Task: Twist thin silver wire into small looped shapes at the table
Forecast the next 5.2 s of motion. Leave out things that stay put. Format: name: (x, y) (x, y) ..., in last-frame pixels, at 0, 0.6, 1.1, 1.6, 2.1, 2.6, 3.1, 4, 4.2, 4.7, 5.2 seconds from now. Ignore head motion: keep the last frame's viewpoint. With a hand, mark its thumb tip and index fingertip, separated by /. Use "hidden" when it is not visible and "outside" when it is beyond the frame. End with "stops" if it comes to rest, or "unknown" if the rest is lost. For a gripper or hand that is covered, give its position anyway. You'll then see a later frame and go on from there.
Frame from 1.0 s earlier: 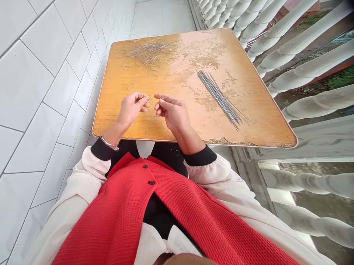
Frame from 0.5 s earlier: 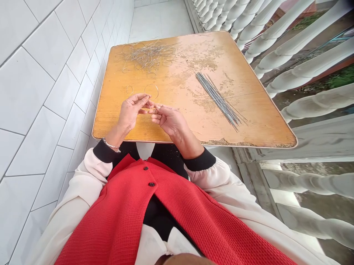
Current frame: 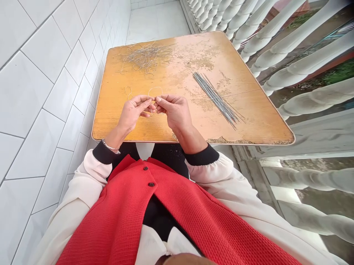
thin silver wire with figure-eight loops: (154, 101) (155, 100) (164, 92) (158, 103) (158, 100) (157, 105) (156, 105) (154, 109) (153, 109) (151, 110) (150, 110)
left hand: (152, 100)/(152, 102) (154, 107)/(152, 108) (145, 98)/(146, 102) (149, 97)/(153, 100) (150, 102)/(156, 103) (153, 101)/(147, 116) (150, 109)/(149, 112) (151, 110)/(150, 113) (148, 108)/(147, 111) (146, 110)/(146, 112) (153, 108)/(150, 114)
right hand: (152, 95)/(153, 103) (150, 100)/(152, 106) (159, 89)/(161, 94) (157, 95)/(161, 100) (152, 102)/(158, 106) (153, 104)/(159, 108) (152, 107)/(157, 108) (150, 108)/(154, 109) (149, 112)/(152, 104) (153, 109)/(154, 106) (149, 112)/(153, 114)

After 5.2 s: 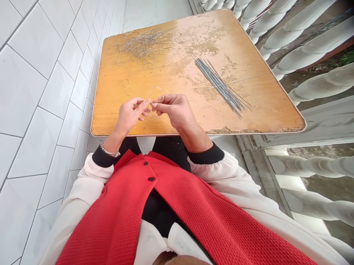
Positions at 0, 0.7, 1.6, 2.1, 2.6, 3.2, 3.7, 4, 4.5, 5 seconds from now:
thin silver wire with figure-eight loops: (149, 102) (147, 99) (146, 101) (145, 98) (145, 98) (149, 92) (144, 90) (151, 101) (151, 101) (151, 104)
left hand: (151, 100)/(149, 106) (146, 95)/(145, 100) (150, 94)/(148, 104) (145, 90)/(146, 100) (144, 89)/(146, 99) (151, 95)/(150, 102) (147, 97)/(146, 102) (143, 99)/(143, 104) (143, 103)/(146, 107) (144, 105)/(148, 107)
right hand: (148, 105)/(153, 106) (154, 98)/(153, 105) (152, 100)/(151, 106) (155, 99)/(153, 107) (154, 101)/(153, 105) (156, 98)/(158, 105) (158, 98)/(157, 103) (148, 106)/(152, 107) (151, 111)/(153, 109) (154, 103)/(153, 103)

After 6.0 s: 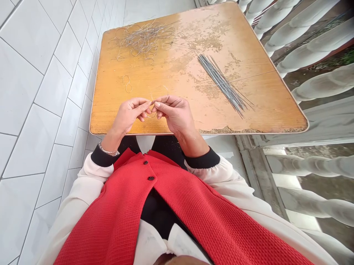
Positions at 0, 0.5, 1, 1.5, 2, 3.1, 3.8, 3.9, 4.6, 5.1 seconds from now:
thin silver wire with figure-eight loops: (154, 100) (156, 99) (155, 100) (154, 97) (153, 99) (150, 103) (150, 103) (151, 103) (149, 100) (152, 93)
left hand: (153, 103)/(151, 107) (147, 101)/(146, 109) (146, 101)/(146, 107) (146, 103)/(148, 104) (147, 105)/(151, 102) (147, 100)/(146, 101) (148, 100)/(147, 105) (149, 101)/(147, 106) (150, 98)/(147, 105) (146, 98)/(145, 105)
right hand: (151, 103)/(154, 104) (152, 100)/(155, 105) (150, 100)/(156, 106) (151, 103)/(153, 101) (150, 102)/(153, 106) (148, 108)/(152, 106) (150, 100)/(151, 103) (148, 103)/(151, 106) (148, 105)/(153, 109) (153, 96)/(157, 105)

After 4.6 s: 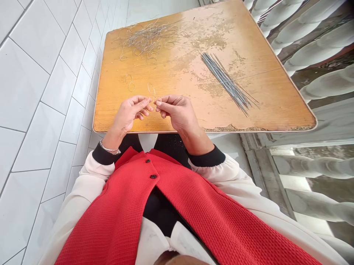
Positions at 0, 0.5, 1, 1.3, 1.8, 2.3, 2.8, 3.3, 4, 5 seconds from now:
thin silver wire with figure-eight loops: (152, 98) (155, 91) (153, 93) (157, 87) (151, 92) (150, 96) (147, 101) (148, 104) (147, 101) (140, 86)
left hand: (153, 96)/(150, 103) (149, 96)/(148, 103) (148, 96)/(148, 103) (150, 96)/(152, 102) (150, 98)/(150, 104) (149, 102)/(150, 107) (150, 91)/(149, 100) (151, 102)/(150, 103) (148, 97)/(147, 104) (143, 81)/(140, 82)
right hand: (151, 103)/(156, 107) (157, 94)/(160, 103) (157, 93)/(162, 103) (160, 90)/(159, 101) (154, 98)/(156, 104) (155, 103)/(156, 105) (152, 107)/(156, 109) (151, 108)/(153, 110) (150, 107)/(152, 107) (149, 110)/(150, 111)

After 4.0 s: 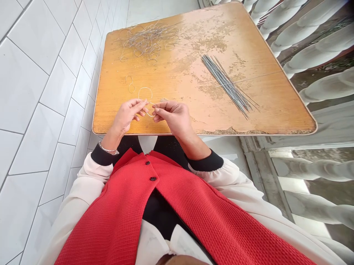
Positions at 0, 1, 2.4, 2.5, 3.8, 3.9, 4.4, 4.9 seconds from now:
thin silver wire with figure-eight loops: (147, 102) (140, 86) (142, 86) (142, 86) (143, 79) (144, 81) (140, 83) (139, 82)
left hand: (148, 98)/(147, 106) (143, 82)/(139, 83) (154, 107)/(150, 93) (154, 107)/(149, 92) (149, 97)/(144, 83) (144, 89)/(141, 78) (136, 90)/(138, 81) (137, 95)/(135, 79)
right hand: (150, 109)/(152, 109) (149, 112)/(150, 112) (148, 86)/(137, 82) (147, 86)/(136, 82) (149, 78)/(143, 78) (150, 78)/(145, 78) (138, 90)/(139, 79) (142, 91)/(139, 77)

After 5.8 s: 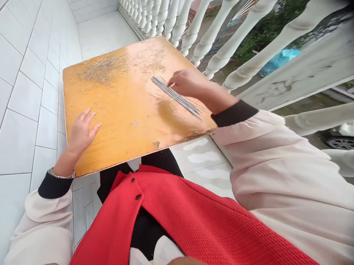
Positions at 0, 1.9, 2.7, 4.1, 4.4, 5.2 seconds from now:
thin silver wire strand: hidden hidden hidden (89, 81) (87, 93) (98, 103)
left hand: (101, 124)/(97, 113) (106, 137)/(107, 130) (92, 82)/(91, 75) (68, 88)/(72, 90) (78, 89)/(83, 90) (86, 109)/(91, 112)
right hand: (172, 87)/(166, 89) (118, 99)/(120, 98) unknown

